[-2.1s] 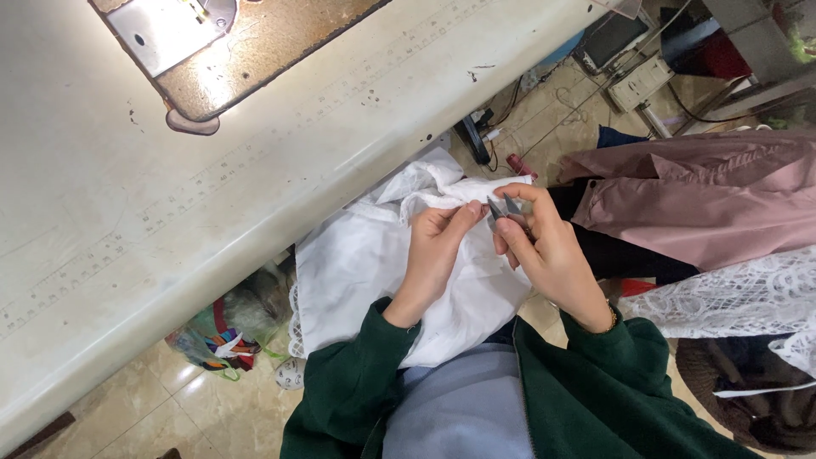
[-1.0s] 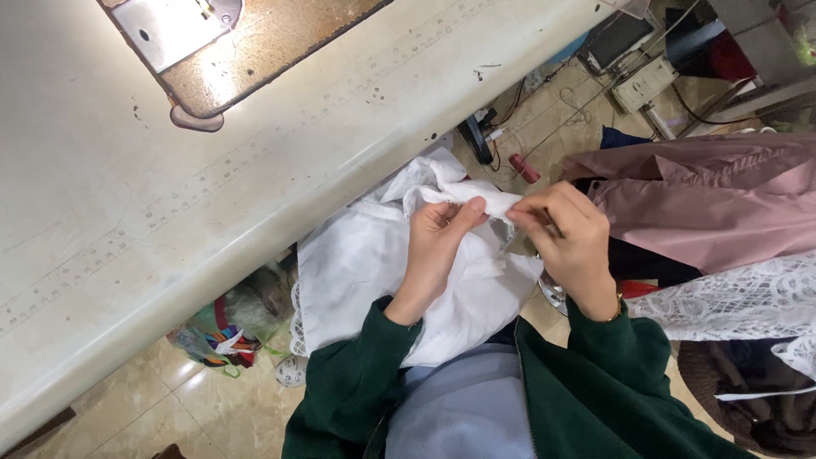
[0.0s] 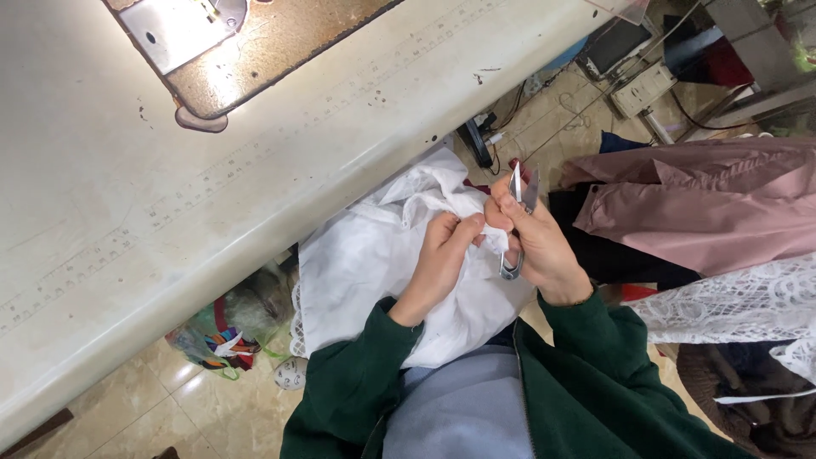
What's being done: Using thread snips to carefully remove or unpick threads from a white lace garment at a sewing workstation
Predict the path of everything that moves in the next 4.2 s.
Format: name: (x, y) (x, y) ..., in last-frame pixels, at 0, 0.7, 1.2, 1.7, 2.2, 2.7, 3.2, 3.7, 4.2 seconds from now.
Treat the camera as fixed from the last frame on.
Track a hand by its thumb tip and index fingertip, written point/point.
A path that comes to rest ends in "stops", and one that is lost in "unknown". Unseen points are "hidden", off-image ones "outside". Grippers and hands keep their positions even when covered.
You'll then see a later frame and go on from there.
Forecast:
white lace garment: (408, 261) (409, 260) (410, 261) (410, 262) (409, 265) (407, 260) (413, 269) (410, 277) (420, 277)
metal thread snips: (519, 219) (543, 243) (512, 206) (514, 206) (524, 205) (549, 189) (547, 187) (551, 239) (554, 215)
left hand: (480, 216)/(479, 236) (472, 221)/(477, 235) (452, 196)/(476, 222) (471, 202)/(479, 216) (481, 204)/(493, 213) (467, 221)/(471, 232) (384, 322)/(387, 337) (412, 261)/(393, 224) (400, 240)/(399, 233)
right hand: (504, 191)/(507, 205) (543, 217)/(536, 234) (484, 205)/(480, 202) (496, 198)/(485, 204) (482, 205)/(490, 200) (514, 180)/(516, 184) (512, 186)/(511, 178) (521, 251)/(518, 243) (526, 217)/(520, 204)

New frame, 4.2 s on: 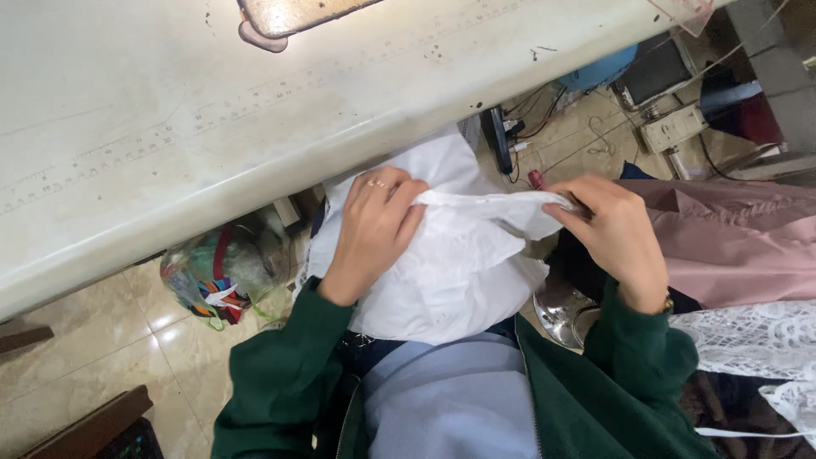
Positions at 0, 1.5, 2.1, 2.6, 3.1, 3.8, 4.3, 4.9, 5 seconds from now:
white lace garment: (433, 242) (393, 262) (379, 256) (380, 261) (387, 267) (407, 248) (420, 235) stops
metal thread snips: (576, 205) (550, 180) (536, 167) (579, 179) (468, 190) (518, 184) (506, 172) (515, 175) (517, 179)
left hand: (422, 201)/(422, 193) (267, 249)/(266, 236) (212, 166)/(234, 172) (208, 163)/(225, 163) (258, 223)/(264, 215) (443, 181)/(450, 173) (447, 165)/(447, 171) (437, 174)/(431, 173) (441, 175)/(434, 175)
right hand: (548, 203)/(545, 190) (517, 186)/(514, 173) (514, 184)/(497, 168) (565, 192)/(537, 168) (414, 199)/(414, 169) (469, 174)/(466, 177) (461, 164)/(465, 162) (462, 179)/(468, 161) (467, 176)/(474, 168)

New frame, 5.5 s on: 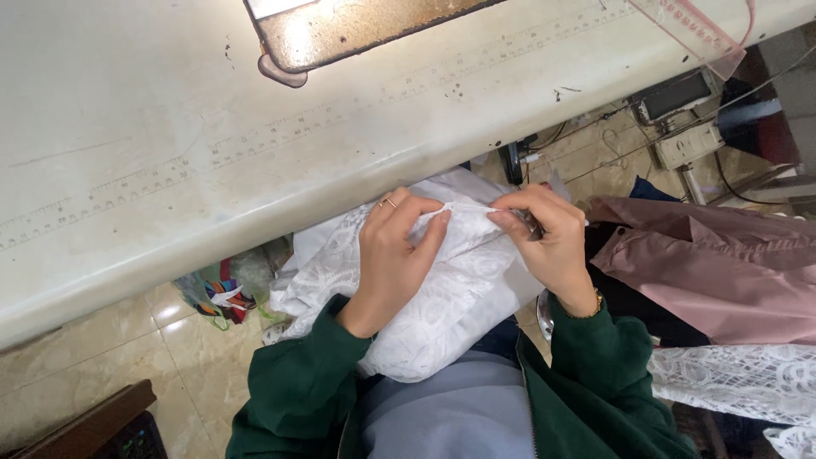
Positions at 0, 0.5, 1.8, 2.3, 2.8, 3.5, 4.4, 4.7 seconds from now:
metal thread snips: (532, 224) (490, 264) (474, 228) (470, 223) stops
left hand: (444, 213)/(443, 216) (447, 217)/(451, 209) (443, 207)/(444, 195) stops
right hand: (485, 211)/(486, 210) (454, 238)/(453, 233) (470, 232)/(453, 195) (463, 223)/(448, 193) stops

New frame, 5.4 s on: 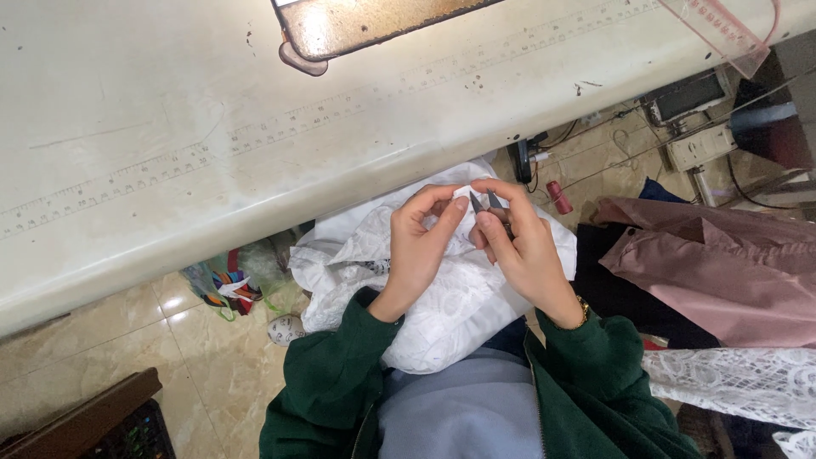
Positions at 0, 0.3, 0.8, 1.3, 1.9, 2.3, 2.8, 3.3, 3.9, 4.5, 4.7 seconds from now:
white lace garment: (433, 270) (436, 270) (438, 269) (449, 265) (440, 269) (440, 271) (439, 273) (444, 272) (442, 273) stops
metal thread snips: (492, 214) (494, 213) (507, 237) (515, 239) (511, 208) (498, 203) (497, 199) (510, 219) (536, 210) stops
left hand: (468, 198)/(468, 188) (476, 200)/(476, 191) (473, 195)/(477, 191) (478, 198)/(484, 199) (473, 198)/(477, 192) (477, 202)/(480, 195) (477, 201)/(481, 197) (467, 198)/(484, 185) (478, 201)/(484, 197) (476, 205)/(480, 205) (478, 206)/(487, 206)
right hand: (485, 213)/(475, 186) (490, 211)/(479, 184) (492, 205)/(476, 177) (509, 197)/(490, 176) (495, 211)/(501, 179) (486, 210)/(493, 189) (488, 208)/(490, 194) (476, 221)/(495, 187) (489, 205)/(495, 190) (503, 204)/(508, 200) (504, 199)/(505, 198)

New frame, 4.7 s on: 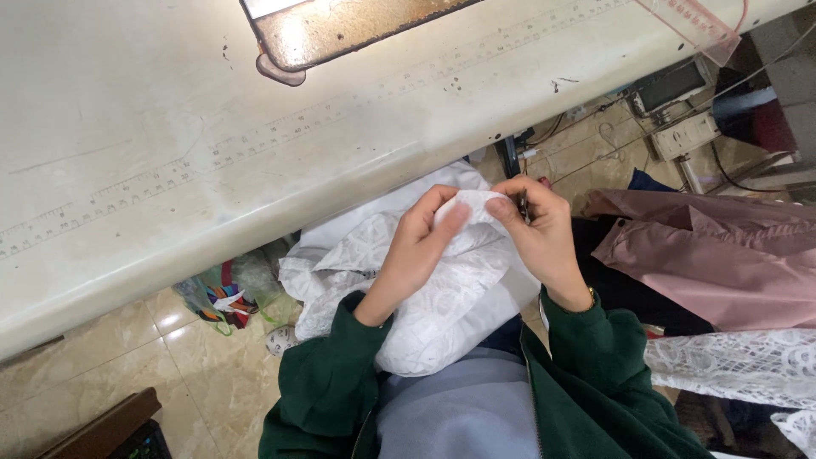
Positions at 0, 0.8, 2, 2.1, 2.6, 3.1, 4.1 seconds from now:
white lace garment: (427, 278) (420, 267) (431, 262) (426, 261) (408, 265) (395, 274) (410, 259)
metal thread snips: (525, 208) (539, 208) (591, 181) (588, 205) (479, 272) (487, 246) (526, 195)
left hand: (462, 206)/(471, 206) (358, 182)/(358, 191) (384, 245)/(373, 228) (444, 305)/(444, 285) (410, 274)/(396, 229) (402, 318)/(402, 287) (416, 218)/(424, 218)
right hand: (488, 198)/(489, 196) (512, 213)/(506, 198) (555, 178)/(585, 137) (554, 195)/(569, 167) (452, 279)/(435, 239) (455, 249)/(446, 237) (491, 185)/(488, 184)

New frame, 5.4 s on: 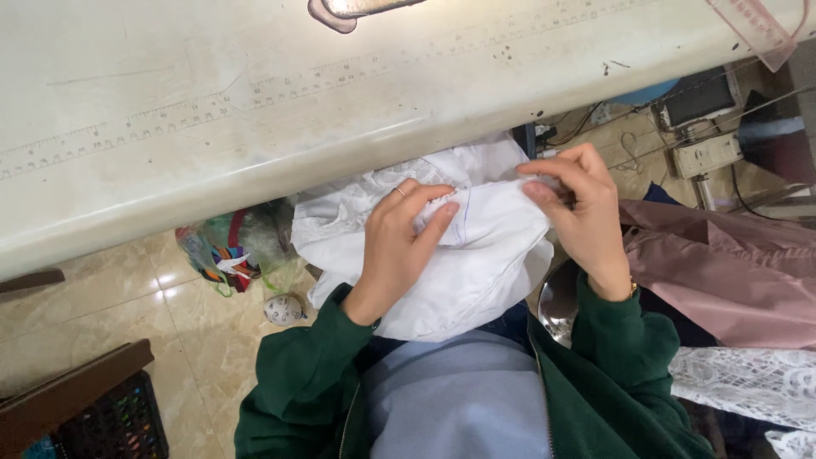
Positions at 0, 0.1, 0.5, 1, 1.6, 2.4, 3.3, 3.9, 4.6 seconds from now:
white lace garment: (431, 242) (431, 241) (434, 247) (432, 247) (450, 237) (465, 234) (460, 235) (453, 233) (447, 230)
metal thread snips: (565, 194) (572, 193) (509, 212) (512, 215) (514, 210) (563, 190) (531, 205) (518, 201) (516, 207)
left hand: (452, 208)/(452, 195) (455, 206)/(457, 198) (462, 206)/(467, 204) (457, 201)/(460, 205) (466, 203)/(470, 209) (485, 178)/(488, 183) (488, 185)/(489, 184) (491, 182)/(493, 181) (487, 174)/(487, 180)
right hand: (524, 182)/(521, 166) (540, 172)/(539, 156) (476, 196)/(469, 190) (476, 199)/(479, 202) (484, 195)/(486, 200) (541, 194)/(551, 153) (533, 209)/(515, 178) (517, 207)/(508, 194) (494, 215)/(496, 186)

